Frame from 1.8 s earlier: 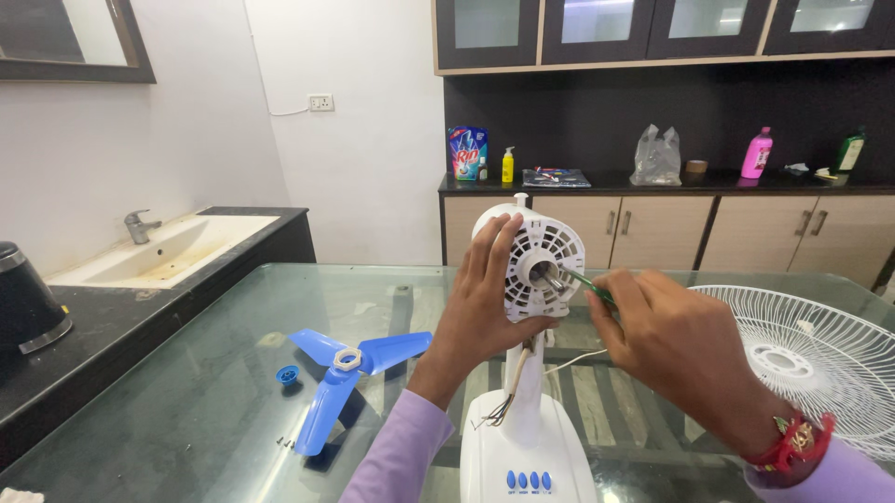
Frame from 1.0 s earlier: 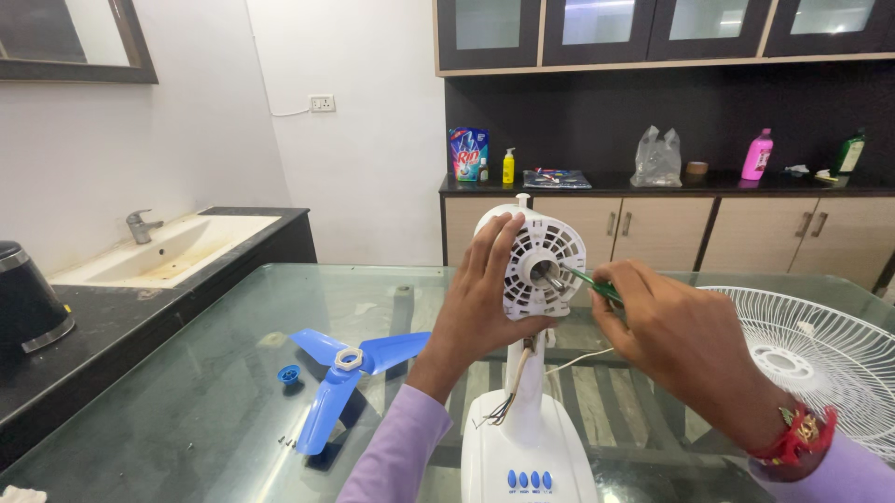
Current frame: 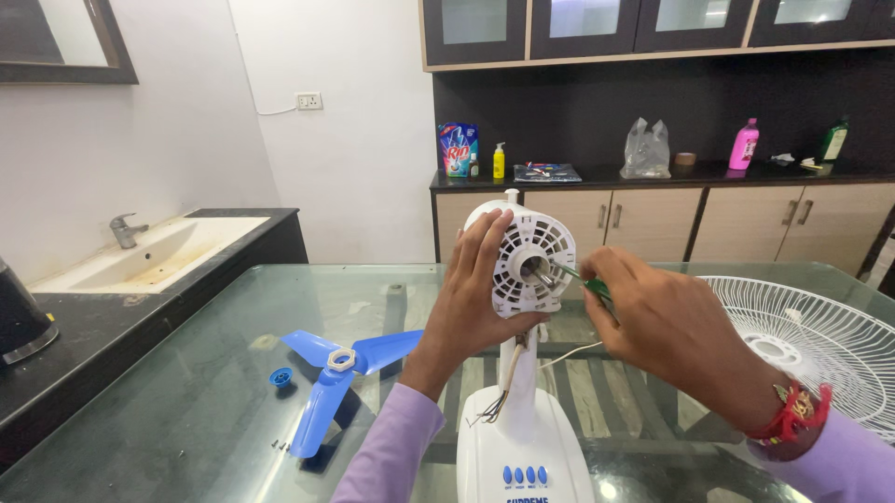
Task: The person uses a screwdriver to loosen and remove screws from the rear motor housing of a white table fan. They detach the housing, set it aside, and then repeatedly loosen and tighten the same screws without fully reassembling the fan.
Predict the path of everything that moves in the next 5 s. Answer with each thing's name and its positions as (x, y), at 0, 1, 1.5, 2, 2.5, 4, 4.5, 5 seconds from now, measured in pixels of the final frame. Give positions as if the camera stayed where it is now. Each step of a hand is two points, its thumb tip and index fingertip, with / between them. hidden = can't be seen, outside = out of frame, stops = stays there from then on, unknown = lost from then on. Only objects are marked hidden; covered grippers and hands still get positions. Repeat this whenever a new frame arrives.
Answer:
right hand: (587, 303)/(599, 280) (573, 305)/(596, 290) (578, 300)/(599, 267) (579, 301)/(596, 286) (576, 291)/(592, 280) (606, 312)/(593, 286) (589, 311)/(599, 289) (587, 314)/(602, 289)

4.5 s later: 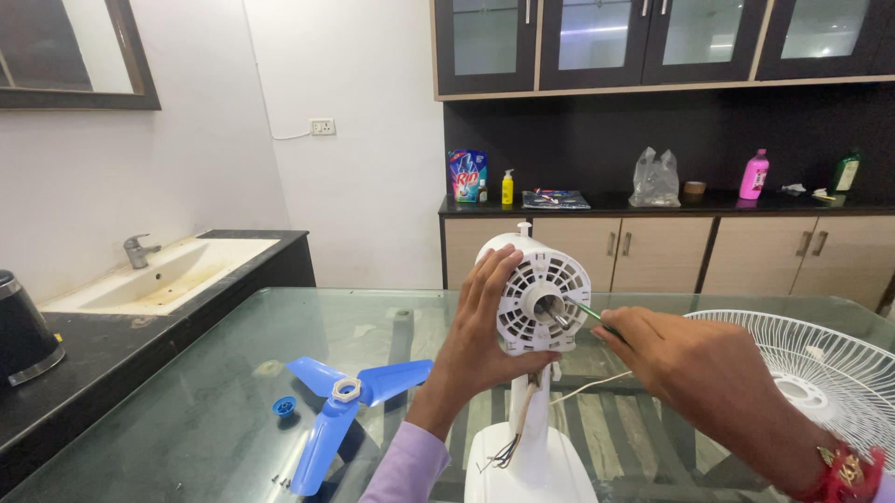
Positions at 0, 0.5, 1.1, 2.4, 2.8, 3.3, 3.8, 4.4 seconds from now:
green-handled screwdriver: (598, 319) (601, 322) (591, 316) (580, 314) (576, 317) (580, 315) stops
right hand: (605, 352)/(614, 328) (603, 354)/(617, 329) (597, 352)/(608, 330) (622, 349)/(604, 320) (597, 350)/(609, 332) (624, 345)/(604, 321) (625, 343)/(601, 317) (598, 348)/(612, 327)

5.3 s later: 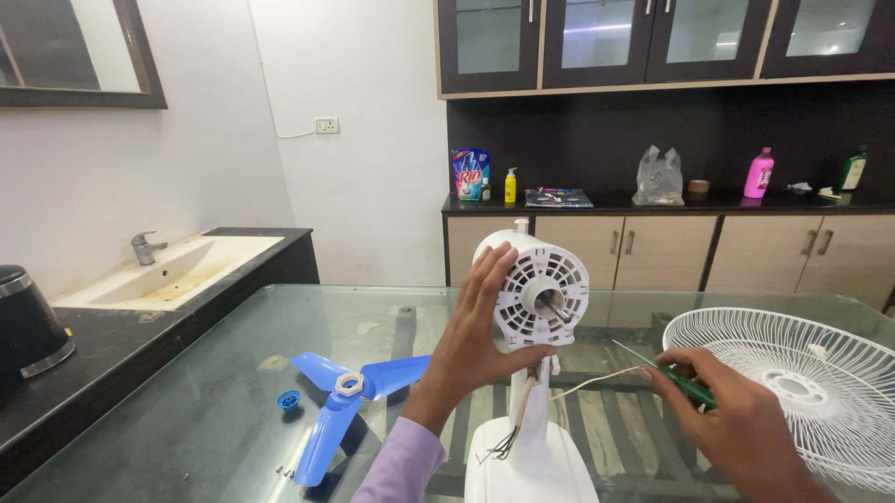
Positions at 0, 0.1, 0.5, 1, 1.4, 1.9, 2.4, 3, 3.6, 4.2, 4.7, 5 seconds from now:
green-handled screwdriver: (674, 377) (683, 399) (698, 451) (720, 498) outside outside stops
white table fan body: (533, 365) (534, 368) (536, 376) stops
left hand: (553, 356)/(510, 252) (553, 357)/(512, 254) (552, 366)/(510, 253) (504, 369)/(458, 296) (437, 408)/(408, 359) (431, 421)/(408, 384) (376, 457)/(363, 421) outside (271, 479)/(268, 472) (260, 483)/(261, 482) (271, 478)/(269, 475) (274, 476)/(271, 476)
right hand: (644, 380)/(663, 361) (649, 401)/(668, 385) (670, 441)/(682, 435) (703, 492)/(714, 486) outside (687, 481)/(703, 468) (563, 485)/(569, 460) outside/(454, 494) outside stops

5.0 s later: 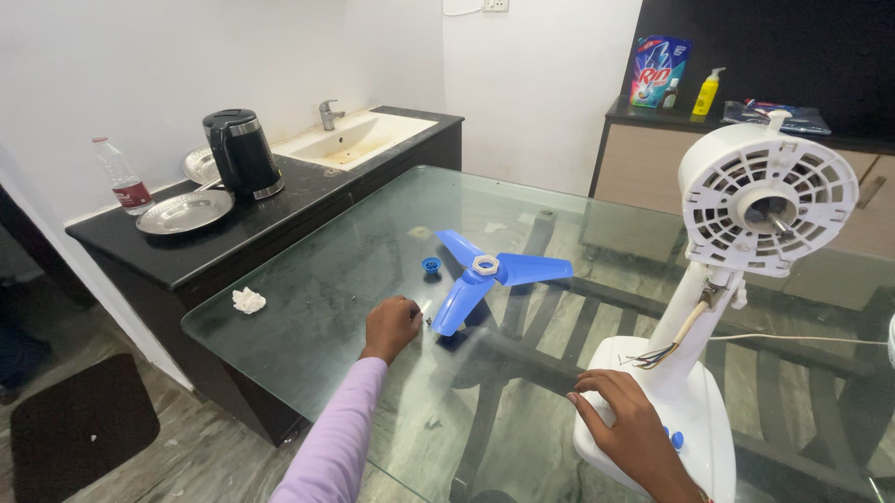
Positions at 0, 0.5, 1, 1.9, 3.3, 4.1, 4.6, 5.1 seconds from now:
small metal screw: (420, 314) (445, 293) (588, 278) (767, 313) outside hidden hidden (848, 176)
left hand: (419, 315)/(417, 315) (447, 294)/(446, 291) (581, 282)/(580, 274) (783, 323)/(786, 288) (776, 265)/(783, 121) (774, 267)/(781, 124) (781, 265)/(779, 121) (759, 272)/(756, 116)
right hand: (575, 401)/(581, 390) (576, 388)/(582, 367) (607, 381)/(617, 356) (783, 331)/(777, 313) outside (824, 154)/(801, 157) (884, 116)/(869, 115) (862, 196)/(854, 169)

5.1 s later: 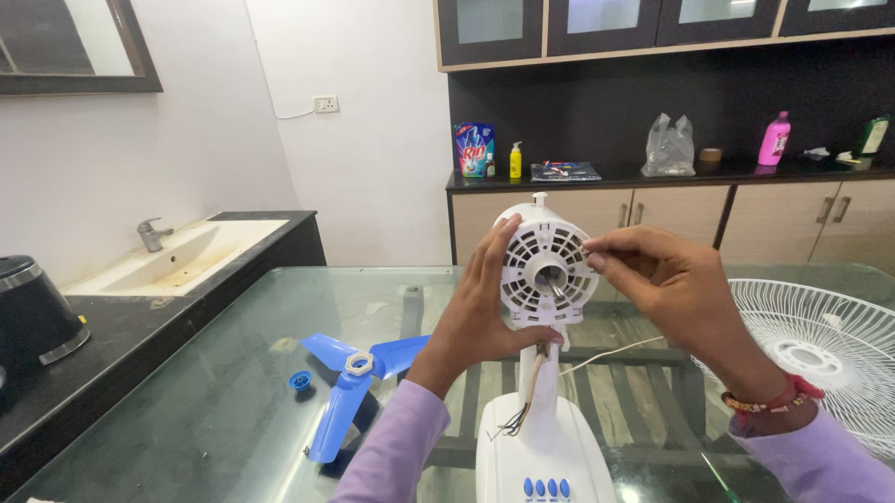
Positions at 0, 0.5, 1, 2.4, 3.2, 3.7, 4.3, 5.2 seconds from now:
green-handled screwdriver: (726, 486) (726, 486) (726, 486) (726, 486) (726, 486) (726, 486) outside (756, 415)
small metal screw: (585, 254) (556, 252) (546, 254) (546, 247) hidden hidden hidden hidden
right hand: (597, 268)/(587, 248) (569, 268)/(563, 251) (558, 264)/(555, 251) (552, 254)/(569, 250) (626, 273)/(634, 269) (741, 405)/(751, 403) outside/(763, 501) (737, 422)/(746, 402)

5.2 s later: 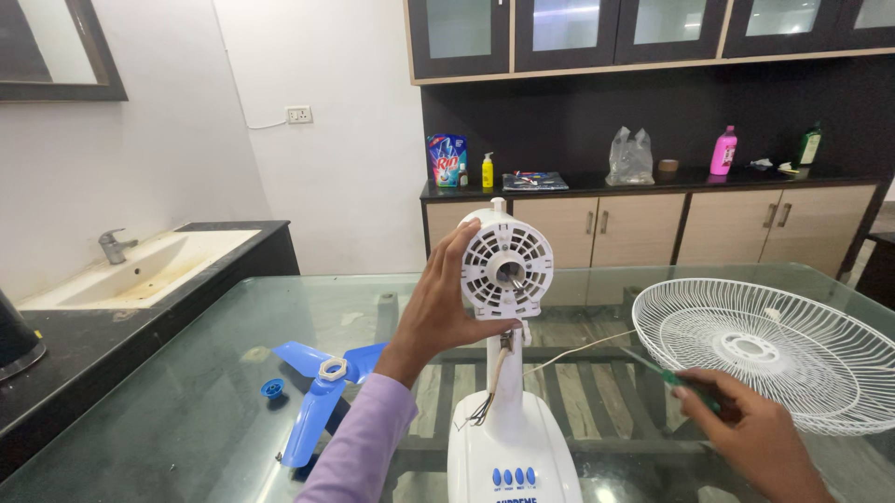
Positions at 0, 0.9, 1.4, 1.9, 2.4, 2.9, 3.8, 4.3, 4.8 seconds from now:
green-handled screwdriver: (677, 381) (545, 273) (548, 273) (532, 269) (526, 268) (534, 267) (536, 265) (540, 265) (529, 263)
left hand: (518, 329)/(474, 222) (512, 325)/(478, 215) (513, 323)/(479, 215) (514, 326)/(478, 217) (514, 323)/(478, 217) (512, 324)/(478, 214) (461, 220)/(487, 228) stops
right hand: (681, 400)/(689, 383) (561, 310)/(557, 271) (561, 311)/(559, 273) (554, 311)/(546, 272) (545, 307)/(551, 286) (555, 308)/(545, 266) (562, 308)/(553, 269) (552, 301)/(570, 285) (555, 310)/(551, 269)

